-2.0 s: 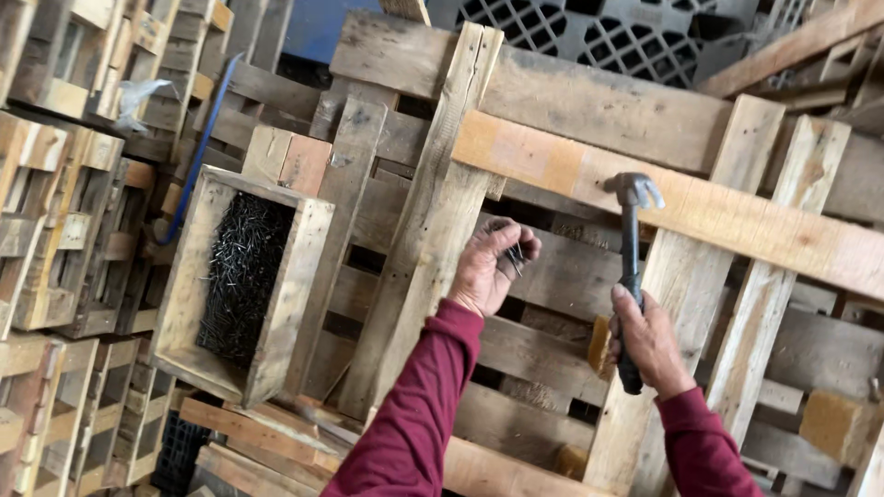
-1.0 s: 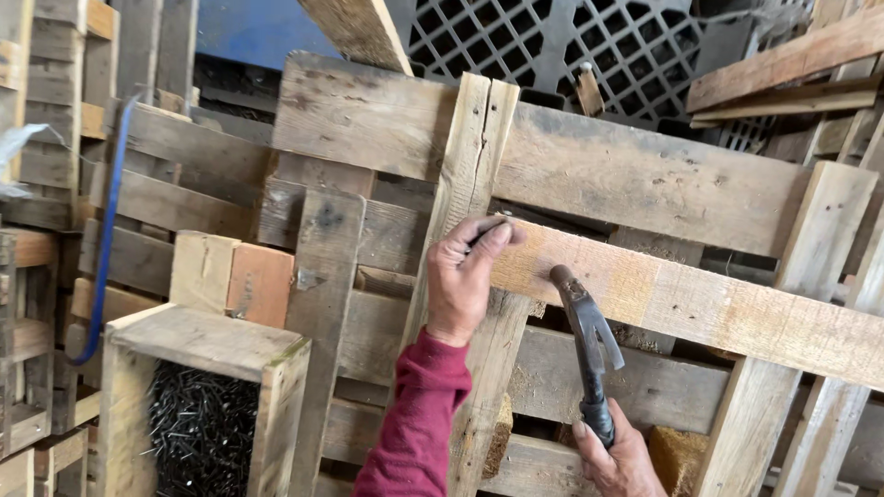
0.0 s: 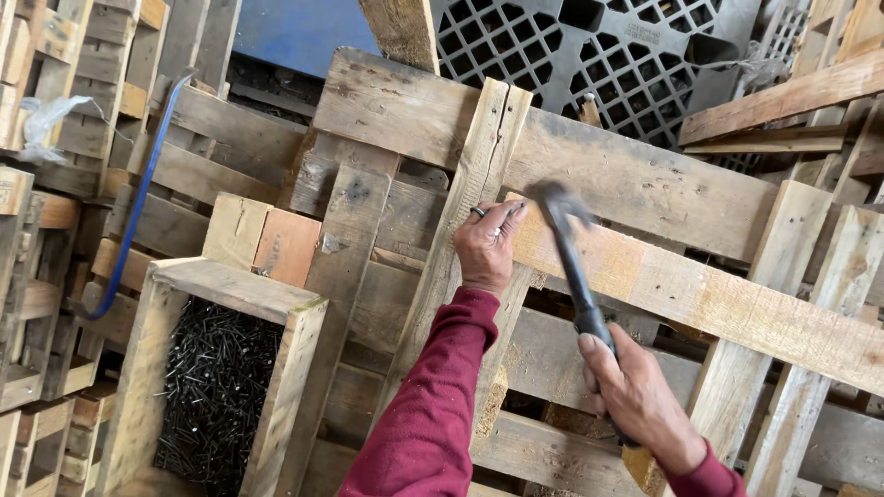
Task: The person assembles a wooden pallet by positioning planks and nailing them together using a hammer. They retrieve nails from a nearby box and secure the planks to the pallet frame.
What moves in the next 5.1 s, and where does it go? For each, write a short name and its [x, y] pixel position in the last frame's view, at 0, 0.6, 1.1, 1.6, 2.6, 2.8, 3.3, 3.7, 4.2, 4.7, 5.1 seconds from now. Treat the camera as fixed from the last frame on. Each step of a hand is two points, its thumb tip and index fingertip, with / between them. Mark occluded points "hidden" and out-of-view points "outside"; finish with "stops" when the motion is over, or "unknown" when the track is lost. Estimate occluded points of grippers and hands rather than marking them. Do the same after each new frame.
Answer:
claw hammer with black grip: [580, 290] [617, 300] [623, 420] [751, 404] outside outside [811, 409] [639, 343] [568, 389] [557, 385] [561, 381]
long orange-tinted wooden plank: [711, 300] [711, 300] [712, 302] [749, 324] [728, 347] [745, 345] [747, 339] [722, 331] [681, 304] [691, 305] [693, 307]
small bunch of metal nails: [495, 215] [484, 216] [495, 201] [482, 211] [456, 231] [462, 227] [472, 222] [479, 219] hidden hidden hidden
left hand: [523, 210]/[520, 201] [508, 202]/[508, 194] [526, 194]/[521, 195] [515, 191]/[513, 191] [474, 209]/[472, 214] [478, 207]/[473, 213] [507, 202]/[501, 199] [511, 203]/[506, 202] [517, 211]/[509, 208] [521, 209]/[519, 209] [516, 211]/[520, 210]
right hand: [590, 340]/[591, 360] [622, 347]/[609, 374] [614, 483]/[611, 493] [729, 456]/[723, 469] outside outside [792, 439]/[768, 445] [644, 394]/[634, 410] [557, 429]/[553, 440] [550, 420]/[544, 428] [554, 417]/[546, 424]

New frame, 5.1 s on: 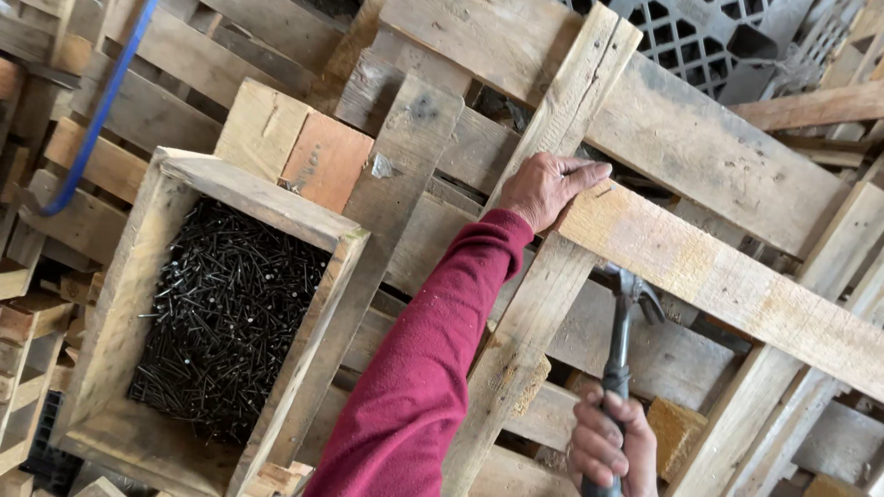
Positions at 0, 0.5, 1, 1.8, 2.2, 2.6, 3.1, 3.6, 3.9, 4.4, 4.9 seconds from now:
claw hammer with black grip: [617, 359] [664, 402] [738, 287] [613, 331] [569, 344] [586, 345] [669, 221] [594, 369] [513, 412] [596, 367] outside
long orange-tinted wooden plank: [767, 301] [774, 305] [783, 308] [801, 324] stops
left hand: [606, 172]/[596, 172] [603, 175]/[601, 174] [613, 171]/[604, 166] [574, 152]/[562, 174] [547, 182]/[535, 201] [544, 181]/[537, 193] [551, 161]/[548, 175] [536, 181]/[531, 189] [521, 195]/[518, 201] [531, 173]/[524, 187] [543, 159]/[539, 172]
right hand: [604, 394]/[596, 399] [659, 431]/[644, 430] [738, 333]/[709, 359] [601, 370]/[597, 368] [560, 381]/[563, 377] [586, 387]/[581, 381] [698, 256]/[724, 283] [596, 390]/[598, 379] [581, 426]/[569, 405] [618, 408]/[620, 391] outside/[857, 450]

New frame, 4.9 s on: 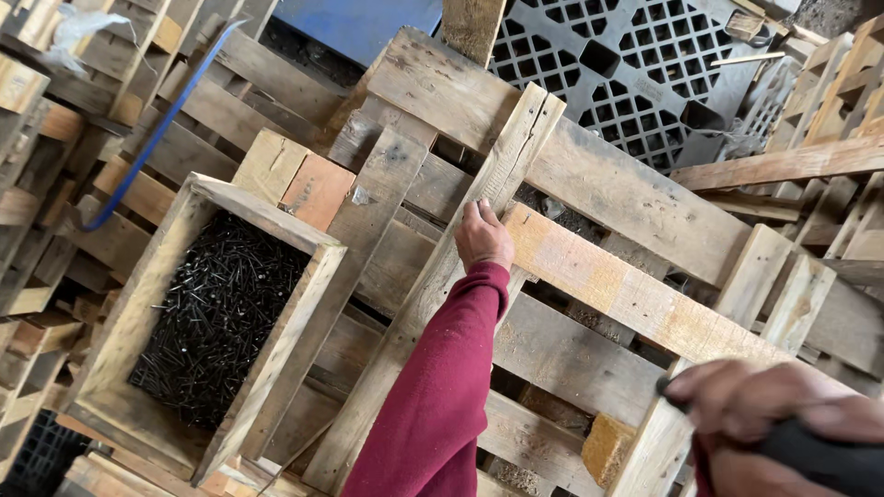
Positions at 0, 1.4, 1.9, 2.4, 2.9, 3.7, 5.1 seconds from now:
claw hammer with black grip: [801, 449] [695, 284] [591, 351] [608, 361] [592, 357] [766, 384] [672, 311]
small bunch of metal nails: hidden hidden [485, 242] [505, 240] [504, 232] hidden hidden
left hand: [484, 195]/[484, 207] [475, 193]/[472, 200] [474, 224]/[482, 228] [516, 246]/[521, 236] [526, 238]/[518, 238] [498, 215]/[488, 198] [500, 206]/[490, 219]
right hand: [753, 422]/[686, 403] [637, 355]/[618, 344] [587, 392]/[575, 394] [591, 405]/[578, 399] [583, 389]/[570, 397] [675, 419]/[651, 381] [638, 367]/[619, 367]

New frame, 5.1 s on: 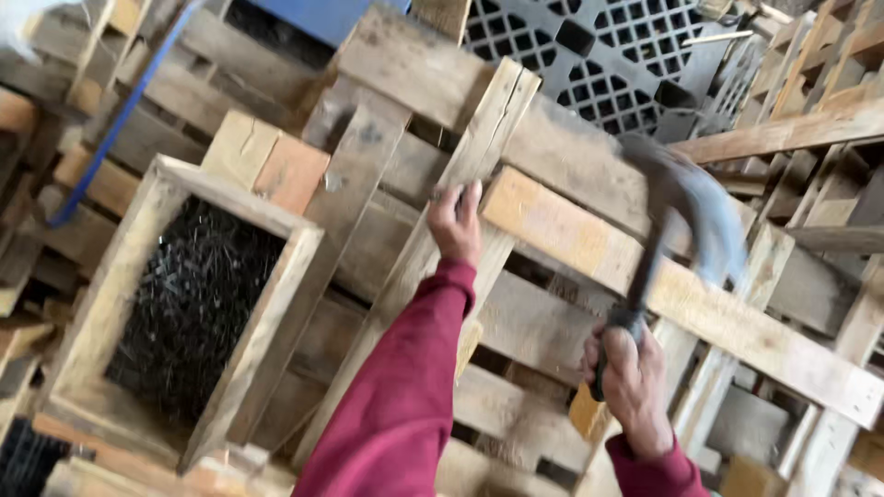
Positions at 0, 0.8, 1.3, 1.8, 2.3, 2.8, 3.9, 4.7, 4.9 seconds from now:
claw hammer with black grip: [644, 276] [600, 266] [704, 258] [692, 254] [606, 312] [744, 370] [589, 378] [673, 419] [685, 427]
small bunch of metal nails: hidden [472, 209] hidden hidden hidden hidden [670, 263] [679, 302] [671, 306]
left hand: [477, 180]/[467, 195] [486, 209]/[493, 182] [434, 179]/[439, 171] [436, 180]/[435, 181] [443, 164]/[431, 162] [372, 334]/[365, 335] [689, 264]/[675, 270] [693, 316]/[693, 305] [687, 319]/[691, 309]
right hand: [612, 331]/[596, 333] [598, 310]/[587, 309] [651, 325]/[632, 317] [664, 316]/[634, 315] [605, 371]/[590, 381] [733, 401]/[714, 415] [618, 416]/[640, 413] [654, 464]/[655, 468] [664, 465]/[660, 468]

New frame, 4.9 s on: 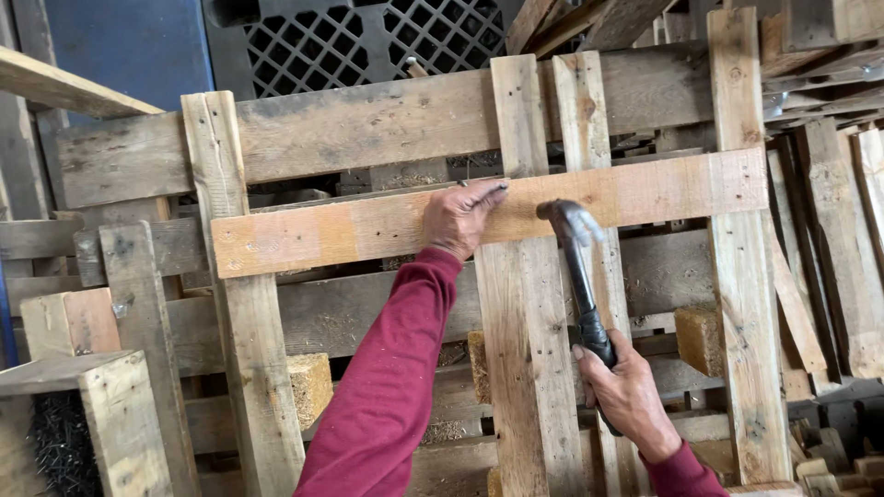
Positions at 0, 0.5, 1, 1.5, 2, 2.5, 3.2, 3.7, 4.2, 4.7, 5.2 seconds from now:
claw hammer with black grip: [584, 297] [683, 257] [781, 250] [751, 231] [608, 269] [585, 283] [563, 300] [553, 287] [566, 295] [570, 301] [541, 273]
small bunch of metal nails: [481, 195] [477, 179] [452, 173] [424, 168] [425, 168] [447, 206] [461, 202] [467, 210] [381, 174] hidden hidden
left hand: [504, 196]/[503, 184] [479, 177]/[487, 152] [436, 150]/[439, 141] [432, 159]/[432, 159] [444, 157]/[437, 161] [459, 200]/[460, 197] [486, 211]/[483, 205] [486, 211]/[488, 199] [382, 153]/[381, 162] [385, 168]/[384, 155] [382, 161]/[376, 147]
right hand: [575, 350]/[582, 352] [643, 360]/[614, 326] [729, 288]/[698, 299] [720, 314]/[672, 285] [605, 327]/[602, 332] [586, 344]/[579, 345] [563, 334]/[563, 343] [572, 336]/[567, 340] [582, 329]/[586, 345] [587, 319]/[581, 329] [563, 332]/[565, 348]

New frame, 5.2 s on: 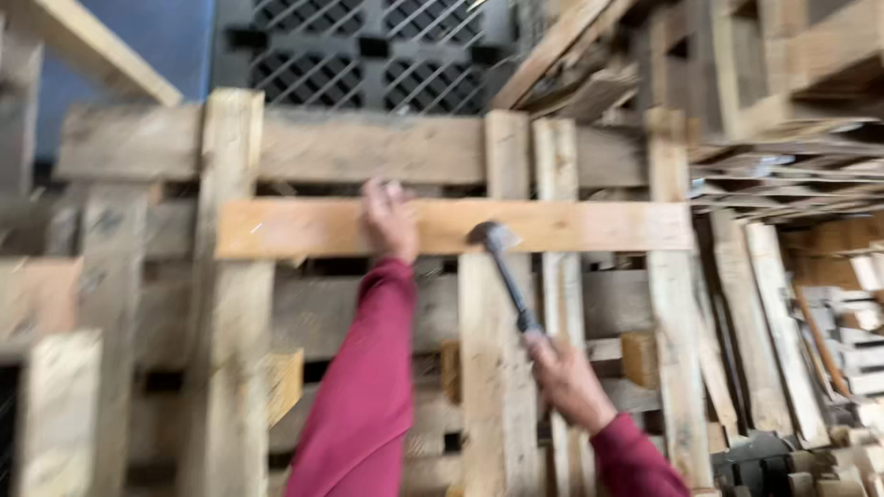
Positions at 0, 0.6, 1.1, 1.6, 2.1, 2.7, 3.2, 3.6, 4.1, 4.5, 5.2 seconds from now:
claw hammer with black grip: [514, 293] [708, 317] [735, 329] outside outside [779, 338] [682, 331] [718, 310] [769, 324] [711, 308] [612, 279]
small bunch of metal nails: hidden [591, 244] [654, 243] [601, 208] [597, 218] [616, 224] [631, 229] [629, 231] hidden hidden [475, 412]
left hand: [393, 178]/[388, 166] [612, 244]/[609, 239] [678, 251]/[666, 244] [609, 214]/[615, 209] [599, 229]/[615, 215] [580, 210]/[568, 208] [650, 232]/[645, 227] [646, 239]/[646, 231] [604, 204]/[584, 224] [601, 203]/[585, 223] [495, 415]/[492, 398]
right hand: [530, 344]/[530, 361] [690, 360]/[670, 364] [722, 371]/[708, 371] outside/[882, 386] outside [763, 363]/[739, 365] [690, 366]/[673, 374] [713, 357]/[691, 360] [754, 345]/[733, 351] outside [608, 306]/[599, 327]

